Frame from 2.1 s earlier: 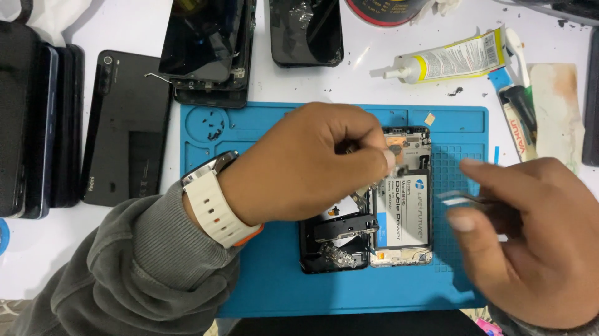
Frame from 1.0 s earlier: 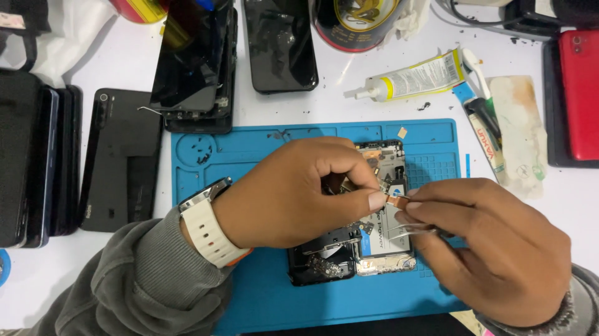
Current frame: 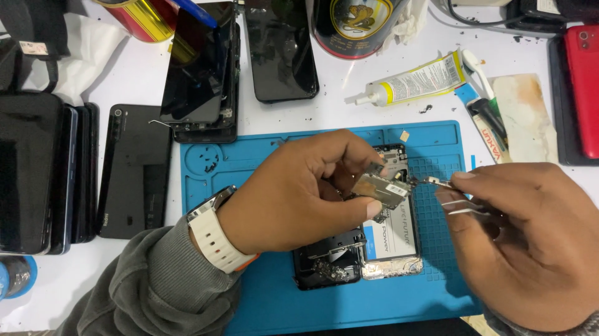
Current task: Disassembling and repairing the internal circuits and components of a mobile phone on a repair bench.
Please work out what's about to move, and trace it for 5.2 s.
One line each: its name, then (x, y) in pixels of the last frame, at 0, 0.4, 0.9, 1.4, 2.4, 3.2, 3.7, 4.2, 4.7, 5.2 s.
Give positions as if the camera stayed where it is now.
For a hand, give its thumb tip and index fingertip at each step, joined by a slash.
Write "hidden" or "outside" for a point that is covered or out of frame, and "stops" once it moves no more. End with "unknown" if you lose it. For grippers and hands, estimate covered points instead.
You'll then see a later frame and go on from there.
phone motherboard with silver shields: (380, 189) (382, 191) (389, 205) (390, 217) (389, 186) (361, 149) (377, 186) (387, 204) (390, 206) (389, 194)
curved metal tweezers: (479, 209) (484, 212) (474, 218) (451, 217) (483, 224) (479, 202) (468, 203) (461, 207) (455, 206) (469, 195)
small copper-coloured flex piece: (436, 181) (440, 183) (426, 193) (412, 199) (444, 202) (448, 205) (431, 208) (421, 206) (419, 201) (410, 188)
left hand: (375, 203)/(372, 176) (378, 204)/(360, 189) (386, 228)/(370, 200) (387, 226)/(368, 219) (375, 193)/(387, 207) (361, 160)/(365, 101) (376, 187)/(357, 170) (386, 213)/(366, 189) (388, 218)/(368, 194) (380, 209)/(374, 170)
right hand: (445, 194)/(462, 176) (447, 194)/(463, 175) (439, 206)/(443, 178) (430, 213)/(432, 186) (453, 214)/(467, 195) (451, 214)/(448, 187) (440, 212)/(441, 204) (429, 216)/(445, 189) (425, 220)/(439, 182) (449, 203)/(436, 178)

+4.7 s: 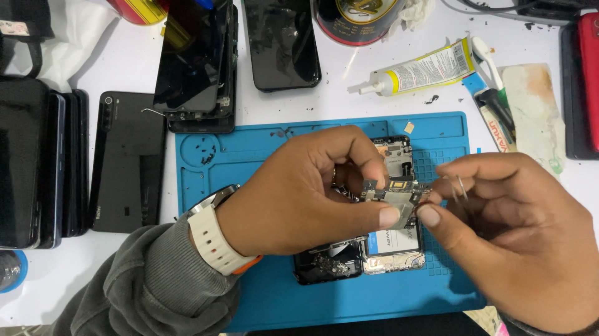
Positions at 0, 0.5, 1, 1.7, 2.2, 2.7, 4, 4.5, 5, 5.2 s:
phone motherboard with silver shields: (395, 199) (395, 187) (395, 201) (383, 209) (387, 210) (391, 200) (332, 120) (327, 121) (339, 164) (348, 195)
curved metal tweezers: (462, 200) (478, 188) (459, 206) (462, 230) (464, 229) (461, 225) (393, 219) (358, 206) (405, 219) (418, 214)
small copper-coloured flex piece: (424, 194) (418, 180) (422, 195) (412, 215) (415, 215) (416, 206) (334, 86) (329, 87) (358, 141) (370, 163)
left hand: (395, 212)/(374, 186) (386, 203)/(380, 162) (388, 213)/(389, 174) (399, 221)/(375, 218) (403, 220)/(379, 221) (402, 210)/(386, 206) (327, 99)/(324, 107) (324, 98)/(320, 107) (339, 135)/(353, 141) (362, 174)/(377, 193)
right hand: (430, 213)/(446, 175) (456, 197)/(443, 171) (421, 215)/(428, 227) (417, 229)/(429, 236) (420, 224)/(427, 235) (422, 220)/(423, 220) (377, 223)/(369, 199) (350, 203)/(343, 189) (396, 208)/(383, 190) (399, 206)/(392, 188)

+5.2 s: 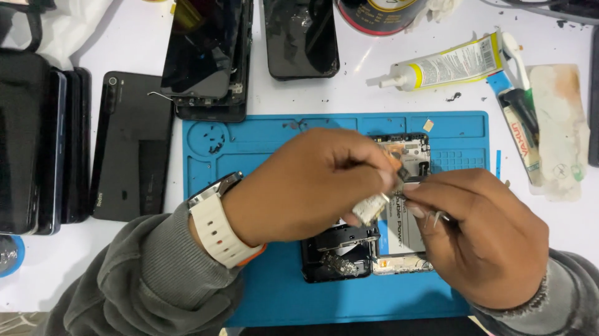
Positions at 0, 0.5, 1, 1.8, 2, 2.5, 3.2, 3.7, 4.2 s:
phone motherboard with silver shields: (376, 196) (374, 218) (341, 182) (356, 173) (358, 184) stops
curved metal tweezers: (440, 217) (446, 211) (432, 204) (428, 204) (431, 203) (441, 212) (454, 155) (434, 142) (435, 145)
small copper-coloured flex piece: (394, 161) hidden hidden (364, 182) hidden hidden hidden hidden hidden
tiny black phone component: (391, 196) (389, 195) (388, 194) (386, 198) (387, 195) (398, 194) (397, 157) (397, 137) hidden
left hand: (386, 172)/(398, 193) (407, 186)/(400, 216) (371, 197)/(352, 213) (355, 203)/(345, 221) (356, 188)/(356, 199) (387, 194)/(376, 214) (346, 209)/(338, 223) (369, 185)/(357, 190) (379, 194)/(385, 146)
right hand: (420, 208)/(412, 188) (413, 199)/(410, 195) (404, 195)/(400, 196) (402, 201)/(395, 193) (404, 199)/(397, 190) (416, 203)/(414, 186) (425, 154)/(431, 148) (410, 140)/(405, 131) (412, 142)/(405, 126)

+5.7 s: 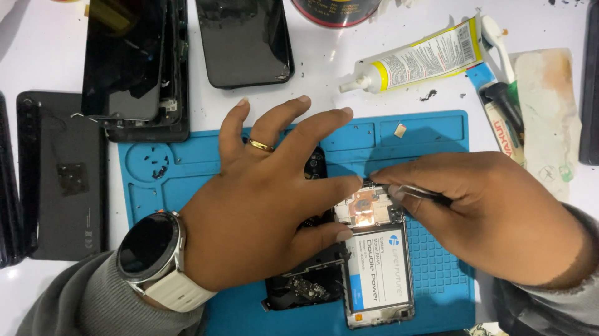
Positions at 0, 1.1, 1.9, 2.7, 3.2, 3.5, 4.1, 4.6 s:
curved metal tweezers: (421, 193) (410, 211) (405, 192) (418, 209) (420, 208) (399, 184) (399, 188) (407, 191)
tiny black phone component: (368, 181) hidden (367, 182) (364, 204) (370, 196) (364, 185) (363, 185) hidden
left hand: (342, 236)/(345, 198) (357, 255)/(351, 191) (347, 241)/(344, 193) (353, 210)/(348, 218) (356, 205)/(350, 211) (331, 183)/(326, 200) (340, 201)/(328, 207) (345, 194)/(340, 203)
right hand: (404, 198)/(373, 175) (421, 211)/(378, 180) (389, 199)/(366, 172) (385, 214)/(379, 193) (400, 199)/(391, 190) (392, 192)/(382, 180) (389, 190)/(378, 184) (402, 187)/(379, 180)

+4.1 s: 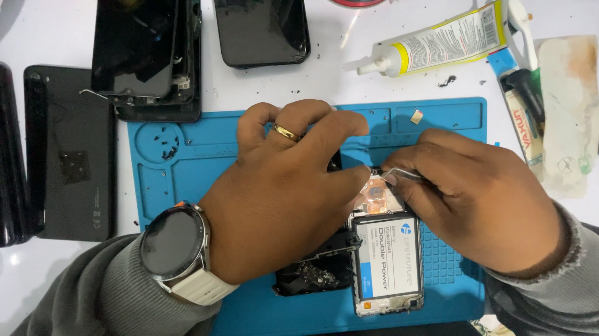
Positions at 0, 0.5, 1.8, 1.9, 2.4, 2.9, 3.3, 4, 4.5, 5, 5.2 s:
phone motherboard with silver shields: hidden hidden (325, 184) (322, 184) (330, 176) (328, 177) (328, 167) hidden hidden hidden hidden
curved metal tweezers: (412, 175) (421, 179) (449, 167) (452, 168) (449, 167) (452, 164) (466, 159) (427, 212) (422, 198) (430, 196) (461, 176)
small black part with gold flex: hidden hidden hidden hidden hidden hidden hidden hidden (398, 241) (400, 241) (419, 215)
left hand: (352, 187)/(339, 192) (357, 180)/(353, 188) (324, 189)/(315, 168) (313, 179)/(313, 164) (301, 237)/(297, 229) (310, 215)/(289, 230) (314, 221)/(296, 235) (363, 223)/(376, 267) (380, 236)/(381, 255) (373, 218)/(384, 251) (362, 199)/(364, 242)
right hand: (401, 178)/(391, 171) (416, 174)/(392, 167) (444, 171)/(444, 161) (446, 174)/(444, 158) (440, 175)/(443, 152) (445, 173)/(449, 151) (461, 164)/(466, 144) (399, 241)/(378, 243) (405, 228)/(388, 237) (409, 229)/(397, 235) (434, 214)/(421, 219)

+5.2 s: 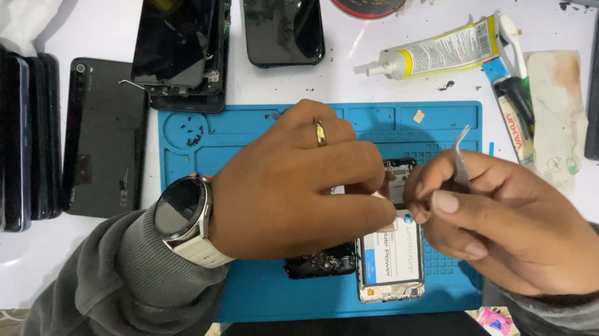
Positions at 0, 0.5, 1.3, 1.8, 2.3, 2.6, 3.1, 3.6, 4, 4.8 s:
curved metal tweezers: (461, 166) (469, 140) (452, 149) (458, 143) (447, 154) (446, 150) (430, 156) (444, 155) (451, 157) (460, 189)
small black part with gold flex: (423, 202) (419, 184) (414, 163) (420, 158) (414, 168) (416, 169) (411, 172) (412, 170) (412, 170) (415, 166)
left hand: (374, 179)/(376, 214) (380, 186)/(360, 194) (364, 175)/(346, 192) (361, 174)/(345, 192) (360, 173)/(343, 192) (359, 175)/(345, 192) (365, 177)/(347, 193) (360, 178)/(350, 193) (361, 178)/(351, 191) (394, 237)/(398, 177)
right hand: (437, 201)/(425, 205) (436, 158)/(438, 170) (420, 167)/(438, 180) (428, 153)/(424, 170) (422, 171)/(422, 175) (431, 165)/(431, 175) (428, 173)/(425, 168) (419, 169)/(426, 163) (425, 163)/(432, 161) (455, 198)/(445, 182)

